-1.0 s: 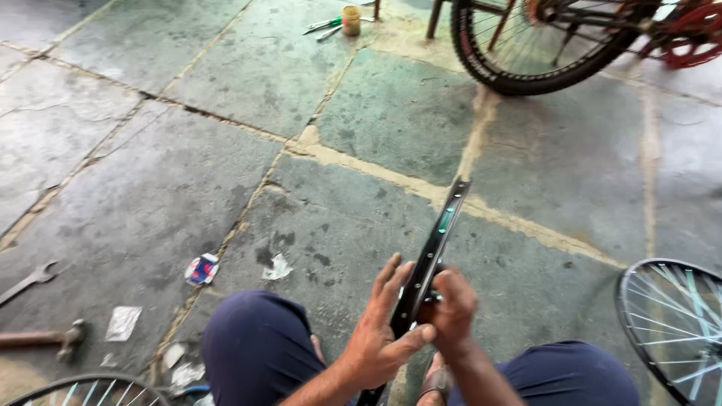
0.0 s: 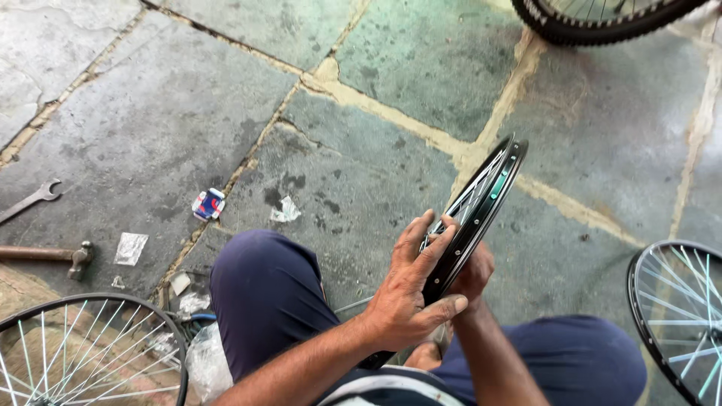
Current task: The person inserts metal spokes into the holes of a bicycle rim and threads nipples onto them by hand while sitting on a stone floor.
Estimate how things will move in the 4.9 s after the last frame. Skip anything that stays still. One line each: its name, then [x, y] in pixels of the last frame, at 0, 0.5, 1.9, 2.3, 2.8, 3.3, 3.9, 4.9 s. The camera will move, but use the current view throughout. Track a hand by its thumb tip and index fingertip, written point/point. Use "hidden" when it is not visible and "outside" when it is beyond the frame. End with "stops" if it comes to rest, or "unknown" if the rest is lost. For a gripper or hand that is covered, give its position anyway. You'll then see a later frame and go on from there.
left hand: [462, 306]/[449, 228] [464, 305]/[449, 227] [461, 310]/[448, 230] [491, 257]/[462, 177] [440, 305]/[442, 229] [443, 311]/[421, 232] [457, 316]/[437, 232] [460, 311]/[444, 227]
right hand: [439, 254]/[446, 233] [454, 251]/[468, 238] [452, 271]/[453, 238] [468, 263]/[461, 248] [457, 277]/[458, 258] [439, 278]/[442, 249] [459, 269]/[449, 243] [462, 274]/[445, 255]

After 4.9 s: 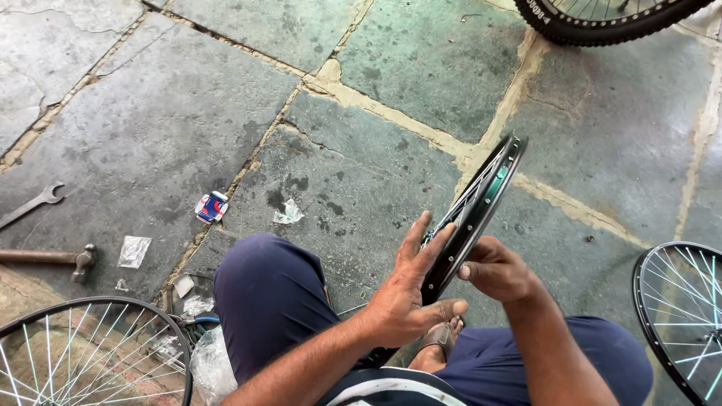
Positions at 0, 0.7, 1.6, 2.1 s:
right hand: [465, 272]/[448, 254] [463, 265]/[449, 242] [460, 268]/[457, 248] [451, 254]/[475, 255]

